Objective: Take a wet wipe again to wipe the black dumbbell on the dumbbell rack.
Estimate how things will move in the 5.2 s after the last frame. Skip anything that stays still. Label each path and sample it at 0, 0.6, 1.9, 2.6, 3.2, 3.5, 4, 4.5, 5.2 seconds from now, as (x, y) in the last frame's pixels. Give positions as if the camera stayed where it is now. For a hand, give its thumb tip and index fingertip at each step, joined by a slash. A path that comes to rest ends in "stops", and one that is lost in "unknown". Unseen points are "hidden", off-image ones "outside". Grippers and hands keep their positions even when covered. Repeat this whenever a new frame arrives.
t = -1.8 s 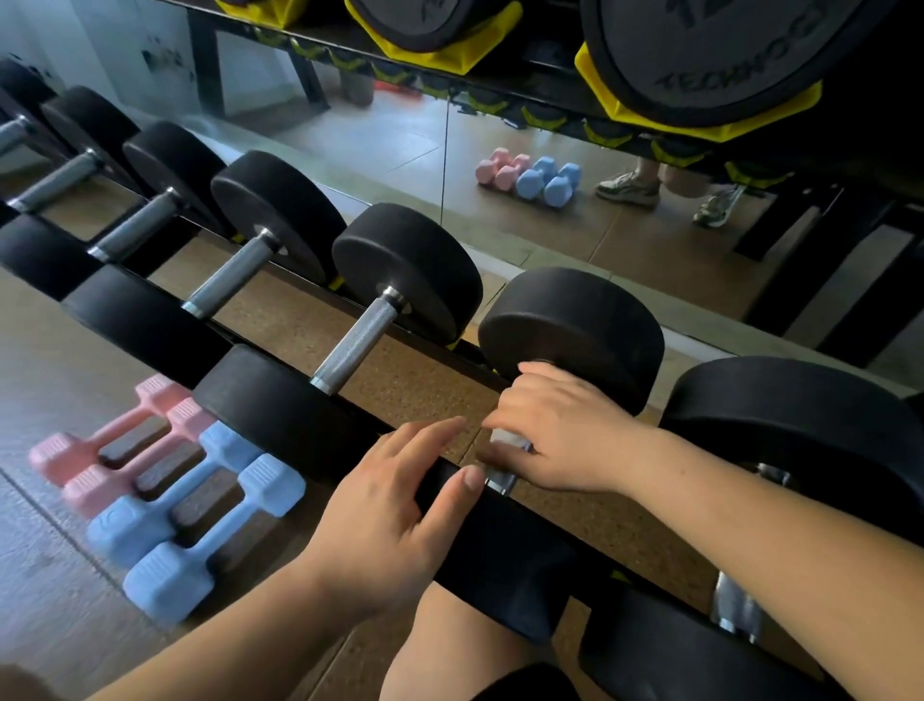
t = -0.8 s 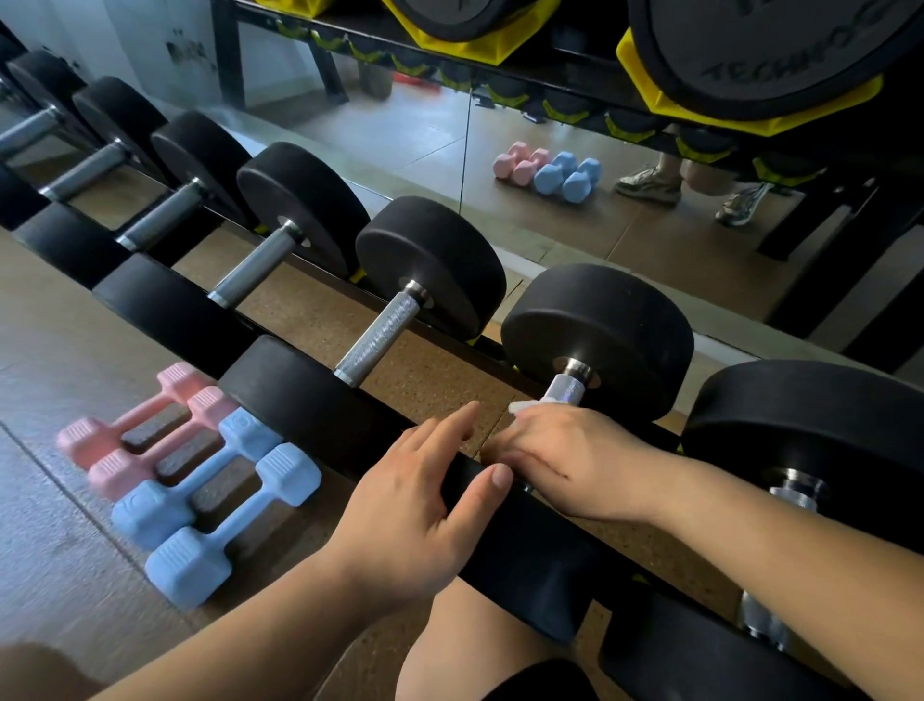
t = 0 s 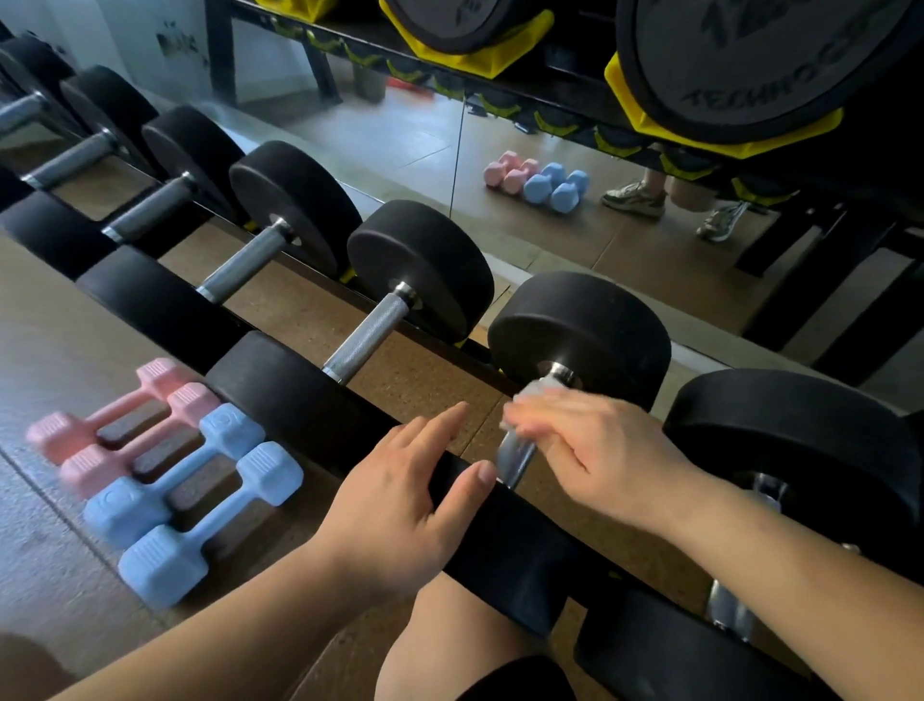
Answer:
white wet wipe: (531, 395) (519, 404) (525, 446) (470, 378) (491, 403) (495, 388) (562, 410) (498, 388) (529, 379)
left hand: (488, 468)/(475, 396) (491, 468)/(472, 397) (513, 437)/(517, 413) (446, 311)/(423, 359) (495, 344)/(473, 381) (498, 315)/(489, 362) (573, 433)/(555, 365) (499, 305)/(478, 365) (544, 344)/(520, 400)
right hand: (530, 422)/(504, 411) (527, 395)/(498, 390) (536, 429)/(531, 421) (546, 296)/(543, 277) (564, 290)/(552, 275) (573, 287)/(557, 274) stops

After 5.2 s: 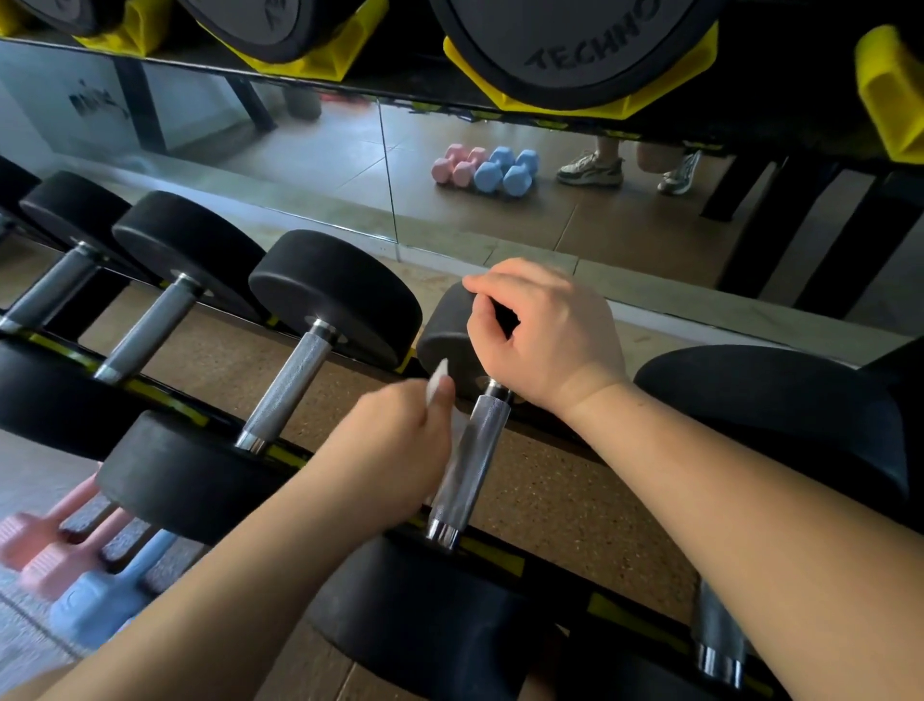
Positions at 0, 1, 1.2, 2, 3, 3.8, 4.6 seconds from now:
white wet wipe: (446, 412) (463, 460) (433, 420) (439, 435) (458, 421) (516, 455) (491, 449)
left hand: (457, 369)/(440, 438) (479, 450)/(446, 507) (429, 345)/(432, 406) (431, 347)/(423, 421) (535, 436)/(503, 430) (515, 441)/(529, 492) (431, 400)/(438, 407)
right hand: (484, 293)/(467, 281) (485, 292)/(466, 280) (483, 296)/(466, 280) (484, 293)/(467, 279) (486, 294)/(468, 282) (464, 321)/(456, 305) (523, 408)/(525, 412)

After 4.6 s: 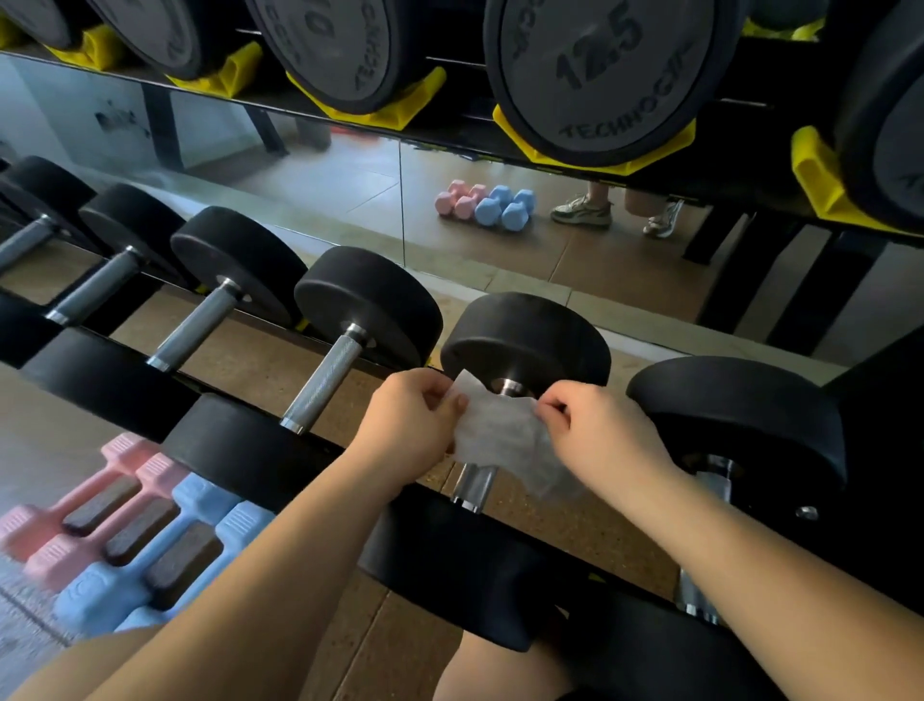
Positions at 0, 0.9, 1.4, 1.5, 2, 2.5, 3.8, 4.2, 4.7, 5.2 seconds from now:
white wet wipe: (508, 438) (486, 447) (474, 452) (468, 448) (457, 445) (456, 434) (456, 444) (487, 430) (468, 454) (499, 412)
left hand: (458, 394)/(465, 399) (461, 499)/(465, 448) (463, 498)/(460, 452) (463, 501)/(461, 453) (466, 503)/(454, 440) (466, 506)/(437, 422) (465, 507)/(431, 423) (464, 522)/(428, 424) (460, 526)/(438, 440) (459, 530)/(442, 444)
right hand: (536, 404)/(537, 409) (447, 439)/(468, 449) (484, 432)/(473, 439) (472, 427)/(471, 436) (457, 438)/(462, 450) (460, 424)/(468, 425) (464, 440)/(453, 445) (473, 407)/(459, 396) (456, 474)/(445, 481) (467, 462)/(450, 444)

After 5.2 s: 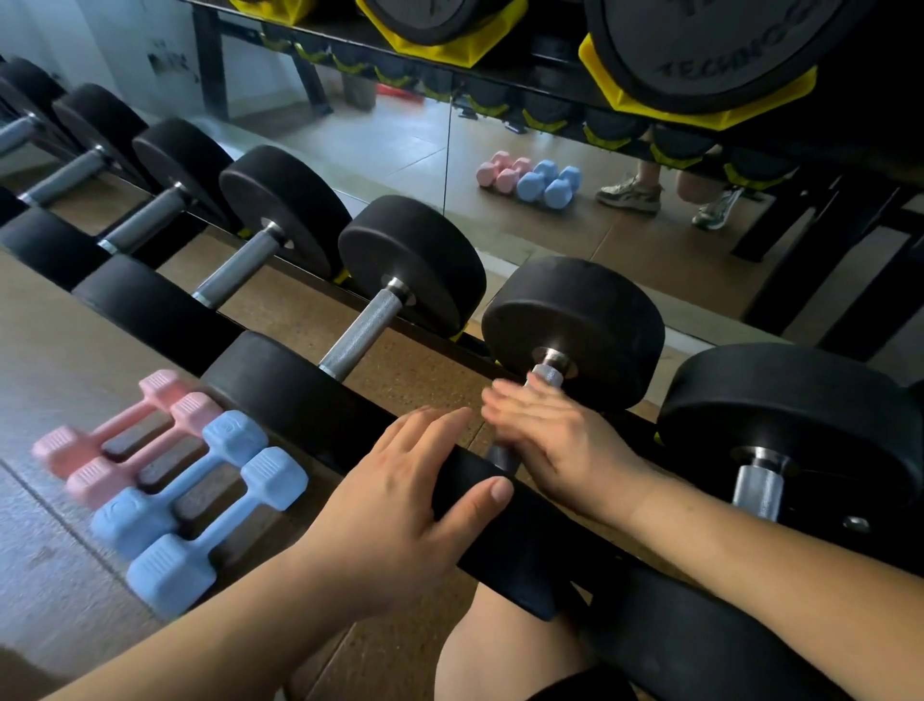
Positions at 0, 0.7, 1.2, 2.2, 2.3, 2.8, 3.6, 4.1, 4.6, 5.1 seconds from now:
white wet wipe: (540, 380) (530, 408) (507, 390) (492, 428) (485, 437) (487, 437) hidden hidden hidden hidden
left hand: (500, 488)/(484, 403) (503, 487)/(482, 401) (503, 487)/(483, 402) (505, 490)/(488, 404) (503, 489)/(486, 404) (503, 490)/(486, 406) (506, 487)/(488, 403) (502, 485)/(478, 393) (502, 486)/(459, 381) (497, 488)/(457, 381)
right hand: (504, 427)/(485, 408) (528, 358)/(519, 341) (555, 405)/(510, 380) (529, 444)/(484, 434) (521, 447)/(474, 432) (515, 445)/(479, 435) (524, 385)/(486, 374) (477, 430)/(459, 418) (505, 393)/(479, 383) (484, 417)/(447, 409)

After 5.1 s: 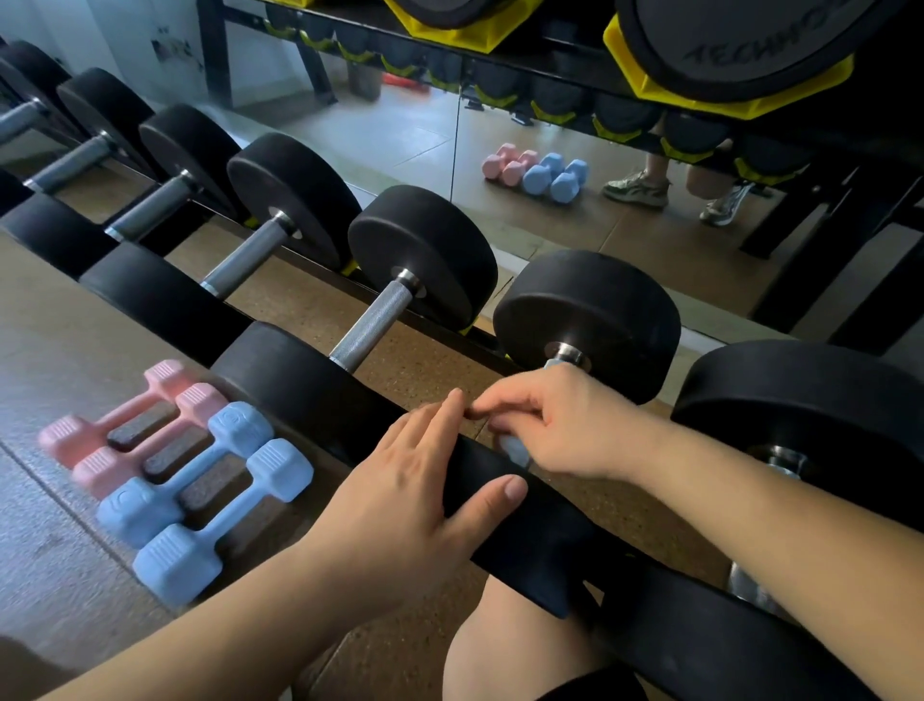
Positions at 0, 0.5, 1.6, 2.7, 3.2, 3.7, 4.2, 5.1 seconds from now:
white wet wipe: hidden (519, 382) (511, 445) (329, 323) (347, 301) (364, 316) (370, 306) hidden
left hand: (516, 485)/(473, 375) (519, 487)/(473, 376) (527, 478)/(489, 422) (323, 293)/(315, 302) (313, 266)/(316, 284) (338, 241)/(340, 253) (373, 271)/(374, 275) (251, 315)/(284, 326)
right hand: (498, 412)/(461, 403) (540, 399)/(506, 371) (549, 449)/(521, 431) (339, 315)/(331, 322) (397, 294)/(363, 270) (409, 311)/(392, 304) (359, 320)/(349, 319) (329, 312)/(371, 339)

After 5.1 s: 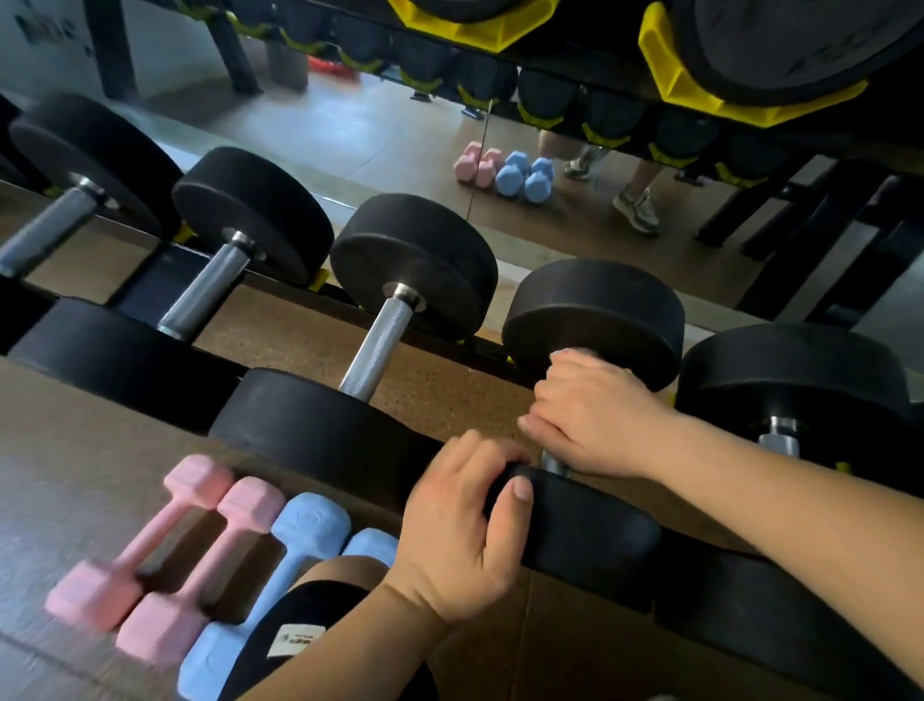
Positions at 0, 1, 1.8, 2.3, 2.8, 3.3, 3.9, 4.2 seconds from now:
white wet wipe: hidden (563, 395) (559, 393) (552, 400) (545, 407) (539, 415) (563, 382) hidden
right hand: (523, 414)/(544, 428) (589, 412)/(551, 360) (575, 424)/(566, 393) (495, 430)/(557, 440) (512, 419)/(543, 436) (540, 430)/(538, 442) (556, 453)/(537, 430) (497, 446)/(543, 446)

